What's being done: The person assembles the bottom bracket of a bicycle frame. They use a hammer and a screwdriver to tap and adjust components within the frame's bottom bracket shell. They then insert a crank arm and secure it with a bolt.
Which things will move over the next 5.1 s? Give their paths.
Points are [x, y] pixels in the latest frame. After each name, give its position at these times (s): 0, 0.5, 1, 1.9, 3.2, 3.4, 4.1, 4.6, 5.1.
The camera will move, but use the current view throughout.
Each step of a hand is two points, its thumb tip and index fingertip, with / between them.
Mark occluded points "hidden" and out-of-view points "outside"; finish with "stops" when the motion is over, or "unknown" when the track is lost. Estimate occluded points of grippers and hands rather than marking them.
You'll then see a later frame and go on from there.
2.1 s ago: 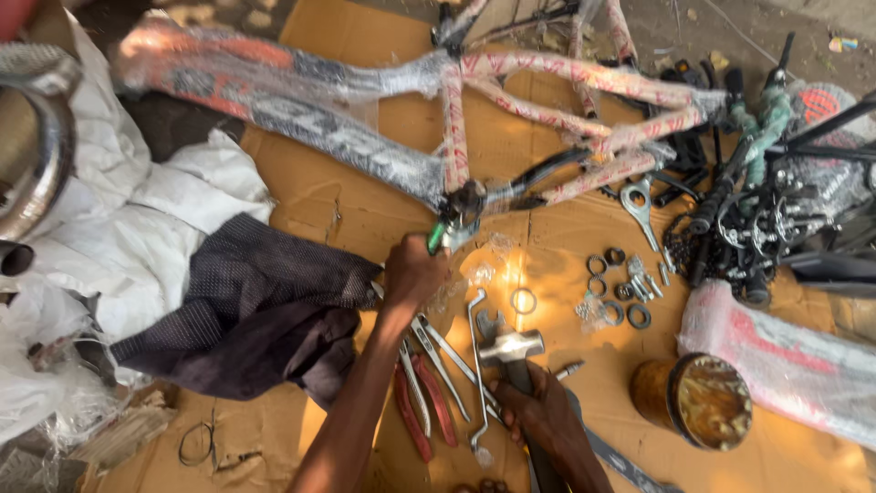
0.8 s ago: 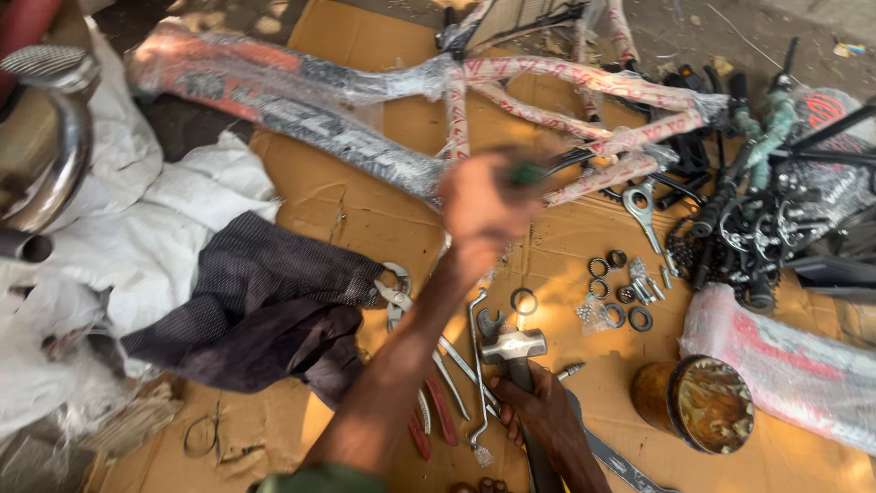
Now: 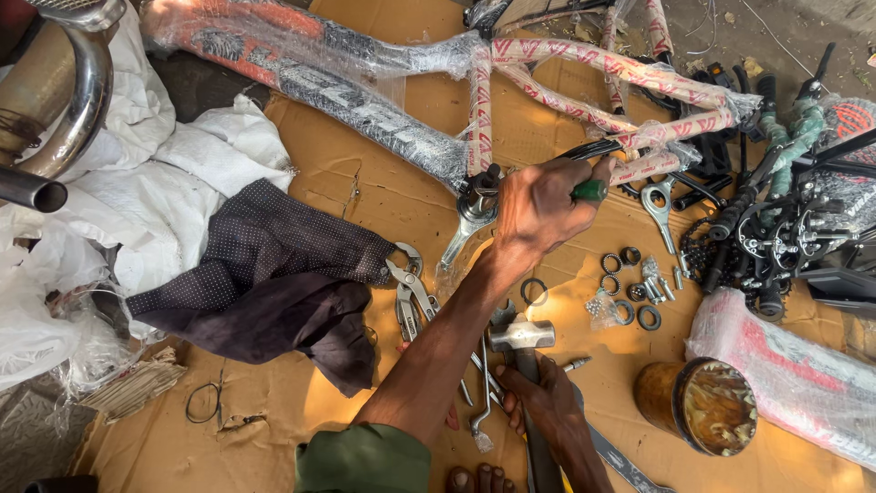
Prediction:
green-handled screwdriver: [583, 192] [585, 194] [589, 194] [574, 207] [574, 224] [608, 264] [461, 174] [414, 155] [386, 142]
steel hammer with black handle: [530, 373] [531, 373] [533, 372] [661, 280] [715, 330] [706, 353] [526, 380] stops
left hand: [608, 167]/[577, 193] [616, 167]/[589, 183] [615, 166]/[602, 172] [588, 165]/[578, 190] [585, 224]/[577, 215] [605, 268]/[624, 233] [492, 180]/[493, 150] [428, 130]/[429, 139] [407, 128]/[399, 128]
right hand: [499, 369]/[505, 381] [503, 369]/[511, 381] [504, 369]/[509, 382] [617, 270]/[631, 272] [650, 286]/[650, 306] [653, 309]/[667, 322] [502, 383]/[511, 382] stops

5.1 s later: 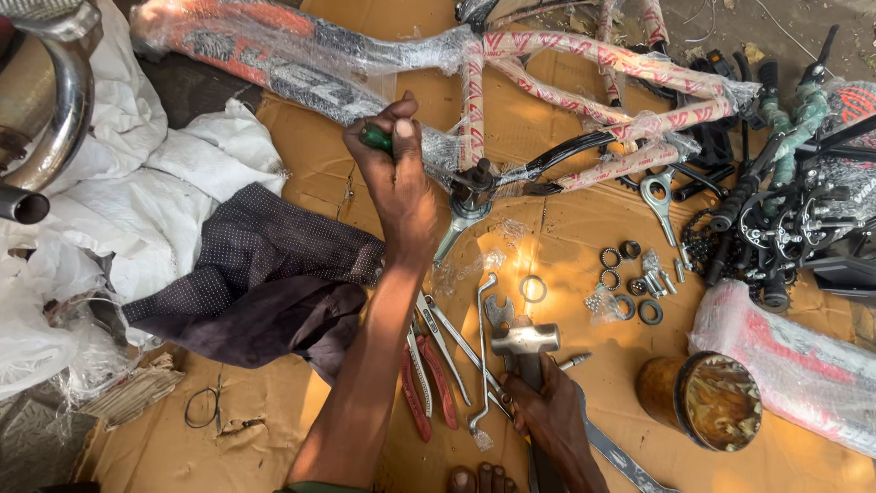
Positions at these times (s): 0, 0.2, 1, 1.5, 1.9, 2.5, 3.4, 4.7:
green-handled screwdriver: [382, 141] [389, 140] [433, 146] [446, 158] [485, 179] [461, 170] [456, 163] [459, 179]
steel hammer with black handle: [531, 375] [533, 375] [532, 373] [605, 119] [525, 108] [530, 99] [533, 93] [568, 103]
left hand: [403, 127]/[394, 127] [412, 125]/[405, 125] [459, 146]/[451, 138] [467, 154]/[460, 130] [480, 172]/[486, 155] [476, 172]/[474, 168] [477, 164]/[477, 155] [472, 160]/[472, 144]
right hand: [506, 377]/[515, 381] [507, 376]/[515, 382] [504, 372]/[512, 375] [578, 148]/[605, 133] [485, 105]/[480, 85] [503, 109]/[512, 110] [497, 90]/[494, 82] [555, 115]/[536, 83]

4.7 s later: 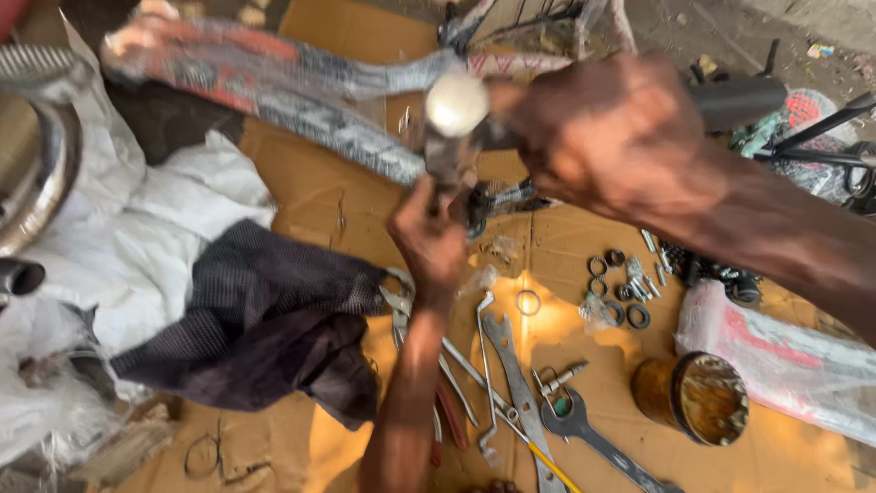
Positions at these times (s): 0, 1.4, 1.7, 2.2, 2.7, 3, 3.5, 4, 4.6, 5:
green-handled screwdriver: [442, 194] [425, 173] [461, 182] [591, 216] [574, 196] [576, 191] [561, 185] [559, 218] [544, 224] [539, 225]
steel hammer with black handle: [547, 120] [611, 268] [603, 269] [712, 266] [694, 269] [683, 270] [713, 258] [747, 311] [616, 271] [699, 358]
left hand: [454, 175]/[453, 159] [455, 168]/[436, 169] [479, 178]/[473, 170] [568, 236]/[578, 201] [561, 206]/[561, 177] [563, 208]/[561, 172] [551, 184]/[546, 167] [549, 214]/[557, 190] [534, 228]/[539, 198] [526, 224]/[531, 207]
right hand: [536, 132]/[516, 102] [579, 283]/[605, 272] [563, 286]/[578, 269] [661, 262]/[679, 243] [646, 270]/[656, 253] [635, 270]/[646, 254] [656, 240]/[684, 225] [740, 272]/[782, 257] [594, 272]/[617, 272] [592, 270]/[603, 261]

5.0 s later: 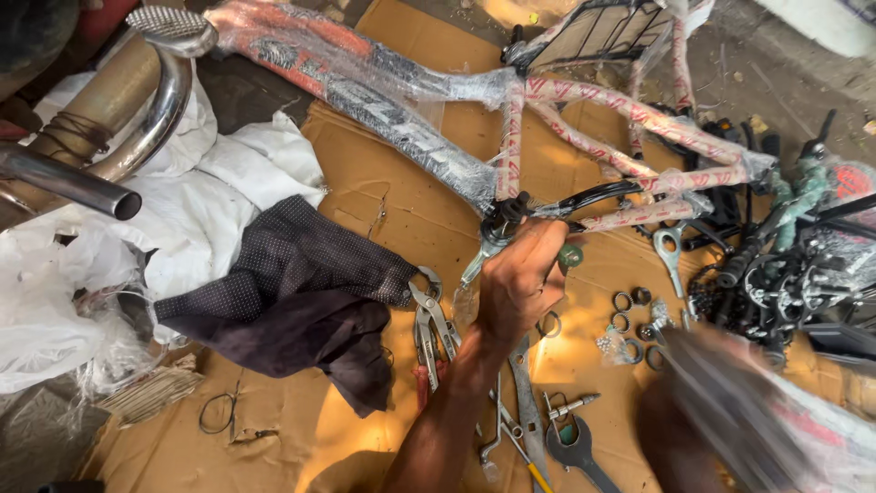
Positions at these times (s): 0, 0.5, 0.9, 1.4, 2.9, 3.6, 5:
green-handled screwdriver: [567, 255] [430, 226] [450, 231] [479, 203] [543, 128] [556, 144] [556, 166]
steel hammer with black handle: [712, 418] [574, 380] [526, 404] [521, 397] [499, 395] [513, 387] [618, 143]
left hand: [554, 252]/[562, 236] [450, 216]/[456, 227] [470, 228]/[466, 228] [503, 207]/[484, 191] [551, 154]/[556, 121] [546, 166]/[554, 145] [566, 172]/[576, 168]
right hand: [613, 309]/[625, 303] [545, 380]/[550, 380] [506, 416]/[509, 418] [498, 406]/[502, 408] [479, 403]/[479, 406] [489, 395]/[496, 384] [576, 157]/[597, 139]

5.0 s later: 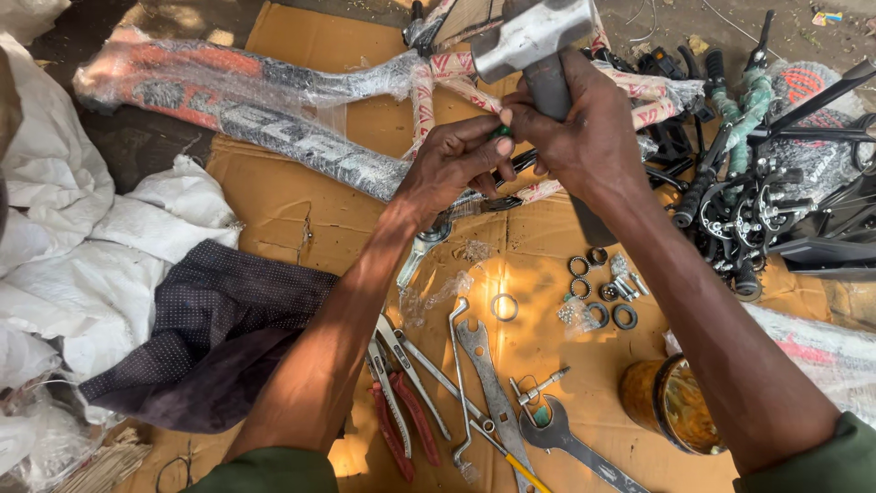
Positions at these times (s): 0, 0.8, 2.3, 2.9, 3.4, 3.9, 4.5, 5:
green-handled screwdriver: [498, 134] [492, 116] [532, 151] [529, 148] [535, 163] [539, 168] [521, 199] [485, 111]
steel hammer with black handle: [552, 96] [677, 84] [629, 152] [665, 169] [744, 164] [742, 182] [617, 210] [617, 266]
left hand: [507, 139]/[521, 131] [500, 139]/[513, 132] [527, 164]/[540, 163] [522, 163]/[532, 174] [527, 176]/[541, 178] [528, 181]/[545, 177] [519, 198]/[530, 199] [474, 127]/[504, 130]
right hand: [513, 121]/[531, 97] [623, 81]/[642, 69] [592, 165]/[605, 138] [614, 181]/[631, 180] [697, 146]/[734, 150] [678, 163]/[693, 175] [584, 218]/[608, 202] [572, 260]/[593, 262]

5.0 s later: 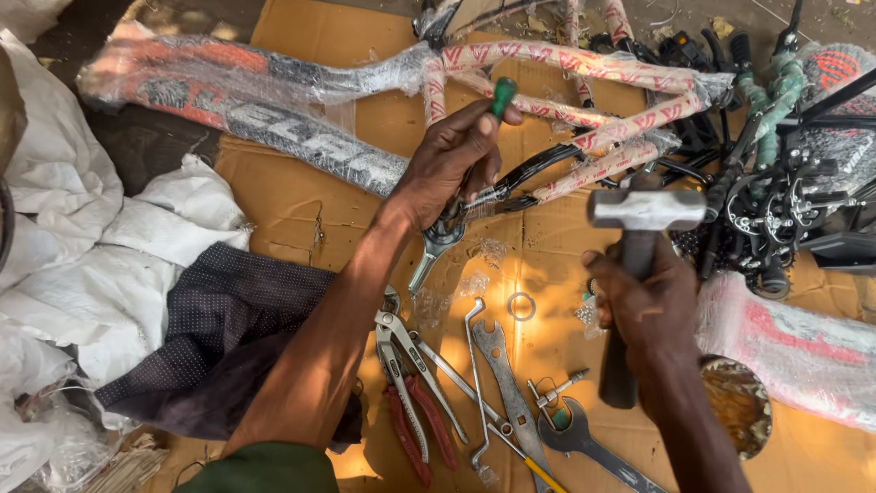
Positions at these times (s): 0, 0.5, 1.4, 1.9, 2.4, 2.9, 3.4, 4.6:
green-handled screwdriver: [498, 103] [514, 118] [549, 170] [525, 149] [346, 180] [405, 251] [443, 259] [439, 269]
steel hammer with black handle: [637, 263] [634, 264] [815, 278] [572, 271] [489, 382] [502, 378] stops
thin metal lock ring: [521, 305] [521, 305] [521, 305] [521, 305] [521, 305] [511, 304] [522, 303] [477, 201]
left hand: [487, 120]/[517, 122] [506, 134]/[529, 138] [535, 183]/[548, 190] [518, 165]/[527, 170] [375, 170]/[382, 188] [426, 252]/[411, 273] [448, 258]/[441, 260] [452, 258]/[447, 258]
right hand: [588, 256]/[610, 258] [585, 261]/[605, 263] [830, 234]/[874, 206] [541, 285]/[549, 273] [486, 356]/[503, 363] [503, 317]/[513, 285] [519, 314]/[523, 288] [469, 220]/[475, 186]

